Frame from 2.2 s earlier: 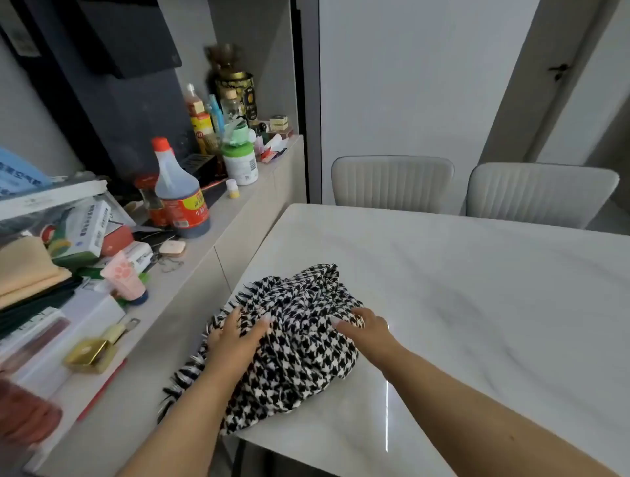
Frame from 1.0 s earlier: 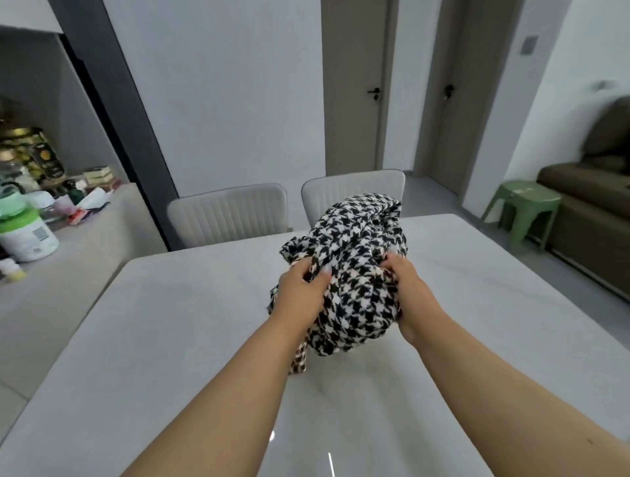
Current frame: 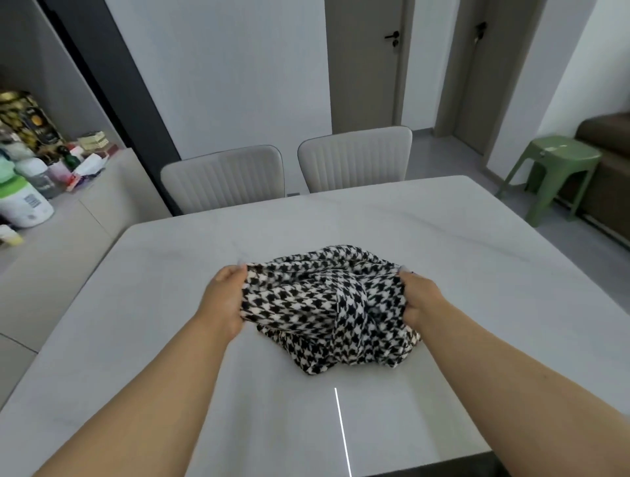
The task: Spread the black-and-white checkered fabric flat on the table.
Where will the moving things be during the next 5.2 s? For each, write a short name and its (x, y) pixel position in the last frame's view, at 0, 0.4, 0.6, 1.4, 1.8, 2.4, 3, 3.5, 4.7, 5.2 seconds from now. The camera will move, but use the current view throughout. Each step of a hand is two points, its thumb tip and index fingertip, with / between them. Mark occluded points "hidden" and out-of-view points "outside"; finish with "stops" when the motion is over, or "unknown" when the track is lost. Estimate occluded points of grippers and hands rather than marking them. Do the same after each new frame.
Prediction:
black-and-white houndstooth scarf: (333, 307) (300, 289) (292, 308) (308, 333) (291, 267) (301, 321) (293, 333) (257, 282) (275, 296) (263, 317)
left hand: (250, 264)/(254, 268) (100, 240)/(98, 249) (127, 260)/(126, 269) (246, 328)/(257, 336) (156, 212)/(160, 221) (200, 288)/(197, 310) (214, 273)/(216, 292) (119, 283)/(129, 301) (174, 365)/(143, 384) (103, 394)/(100, 407)
right hand: (392, 271)/(385, 278) (446, 238)/(473, 228) (406, 231)/(424, 245) (338, 301)/(366, 301) (359, 199)/(383, 209) (329, 254)/(339, 268) (326, 281)/(339, 297) (298, 259)/(316, 267) (254, 339)/(257, 309) (308, 331)/(316, 329)

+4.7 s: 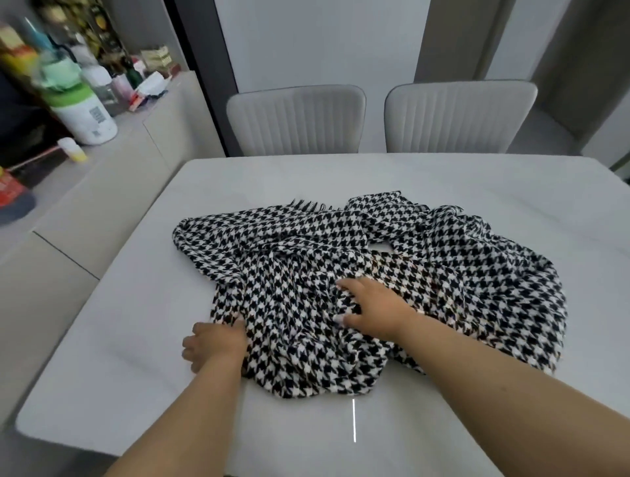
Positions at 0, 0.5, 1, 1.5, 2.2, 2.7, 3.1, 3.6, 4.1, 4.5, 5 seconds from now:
black-and-white houndstooth scarf: (359, 270) (345, 292) (313, 314) (311, 313) (292, 313) (279, 320) (272, 326) (278, 328) (280, 330) (261, 327) (267, 329)
left hand: (238, 324)/(205, 337) (168, 343)/(164, 354) (206, 319)/(189, 308) (209, 303)/(206, 312) (152, 272)/(144, 290) (131, 333)/(128, 334) (91, 348)/(85, 353) (115, 321)/(105, 322) (97, 315)/(94, 331) (50, 330)/(34, 340) (219, 316)/(220, 308)
right hand: (335, 316)/(337, 281) (394, 318)/(399, 315) (319, 248)/(331, 238) (293, 249)/(310, 241) (258, 207)/(260, 198) (287, 226)/(310, 220) (251, 225)/(252, 197) (239, 239)/(268, 247) (224, 211)/(233, 209) (236, 232)/(237, 209) (255, 254)/(263, 243)

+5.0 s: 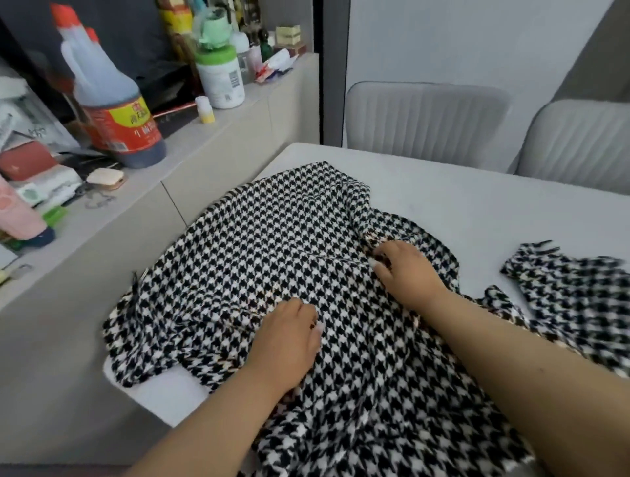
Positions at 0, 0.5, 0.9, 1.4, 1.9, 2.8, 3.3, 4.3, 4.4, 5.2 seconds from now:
black-and-white houndstooth scarf: (369, 349) (417, 322) (431, 311) (413, 311) (394, 320) (414, 322) (430, 327) (539, 348) stops
left hand: (323, 319)/(322, 309) (443, 349)/(421, 320) (418, 314)/(394, 299) (391, 306)/(378, 293) (330, 297)/(319, 274) (331, 410)/(332, 392) (412, 447)/(407, 455) outside outside outside
right hand: (370, 258)/(375, 247) (568, 339)/(595, 359) (509, 364)/(503, 305) (580, 321)/(557, 296) (412, 252)/(422, 230) (374, 433)/(373, 404) outside unknown

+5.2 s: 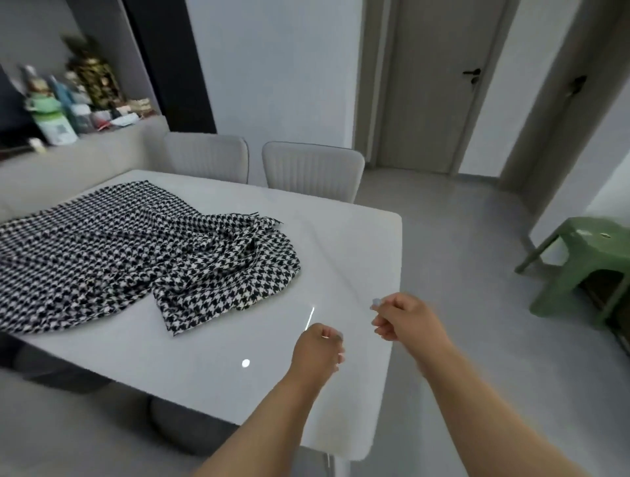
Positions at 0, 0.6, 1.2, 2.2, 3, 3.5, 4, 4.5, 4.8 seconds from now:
black-and-white houndstooth scarf: (128, 251) (128, 251) (171, 253) (249, 246) (219, 266) (221, 271) (224, 266) (223, 271) (223, 273)
left hand: (336, 337)/(341, 339) (251, 309)/(254, 307) (191, 305)/(153, 326) (328, 281)/(344, 285) (258, 283)/(261, 300) (246, 279)/(255, 277) (246, 292)/(250, 278) (251, 317)/(255, 326) (249, 363)/(246, 377)
right hand: (373, 301)/(373, 311) (312, 268)/(312, 275) (279, 263)/(284, 268) (334, 206)/(334, 204) (278, 247)/(279, 250) (266, 225)/(273, 229) (276, 229)/(282, 223) (272, 218)/(269, 197) (286, 254)/(273, 253)

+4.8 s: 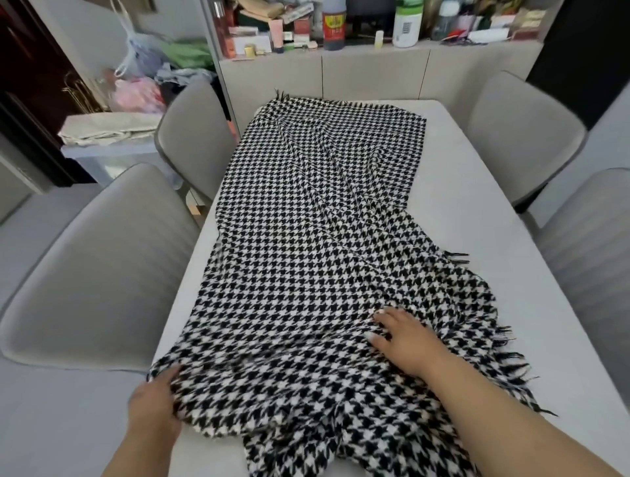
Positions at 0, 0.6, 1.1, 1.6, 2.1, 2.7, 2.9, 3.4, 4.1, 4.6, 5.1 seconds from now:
black-and-white houndstooth scarf: (330, 266) (333, 278) (325, 277) (323, 261) (324, 259) (314, 277) (319, 297) (326, 353) (329, 322) (327, 313) (329, 327)
left hand: (185, 360)/(186, 363) (279, 443)/(264, 429) (209, 392)/(243, 394) (298, 390)/(304, 411) (331, 339)/(363, 357) (241, 438)/(325, 424) outside outside outside outside outside
right hand: (367, 332)/(375, 311) (406, 413)/(439, 429) (434, 430)/(430, 422) (429, 388)/(446, 394) (429, 356)/(429, 369) (553, 448)/(543, 468) outside outside outside outside outside

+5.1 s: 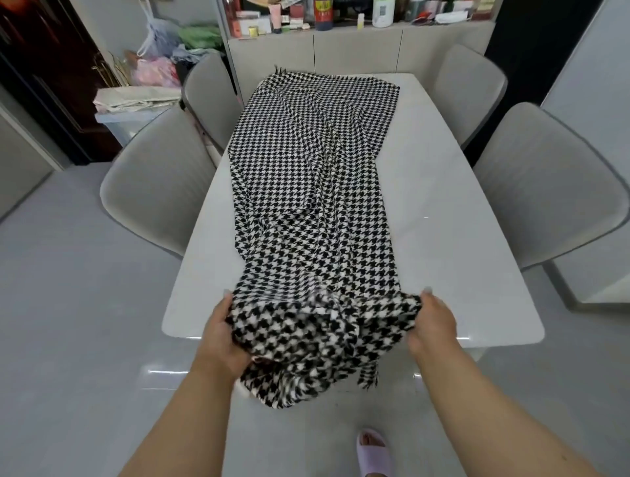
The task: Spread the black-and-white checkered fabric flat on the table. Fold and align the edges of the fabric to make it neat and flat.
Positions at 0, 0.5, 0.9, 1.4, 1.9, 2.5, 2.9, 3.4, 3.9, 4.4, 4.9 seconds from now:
black-and-white houndstooth scarf: (315, 216) (312, 226) (315, 232) (314, 225) (328, 141) stops
left hand: (235, 290)/(266, 290) (194, 292)/(234, 302) (187, 302)/(190, 322) (265, 318)/(261, 327) (322, 302)/(321, 312) (524, 266)/(517, 278) outside (608, 123)/(601, 132) (548, 74)/(547, 82) (485, 71)/(468, 81) (411, 109)/(391, 115)
right hand: (424, 288)/(409, 295) (390, 305)/(389, 314) (455, 273)/(473, 275) (423, 296)/(446, 275) (410, 298)/(424, 280) (579, 228)/(574, 230) outside outside (601, 46)/(597, 55) (520, 32)/(522, 35) (430, 56)/(424, 60)

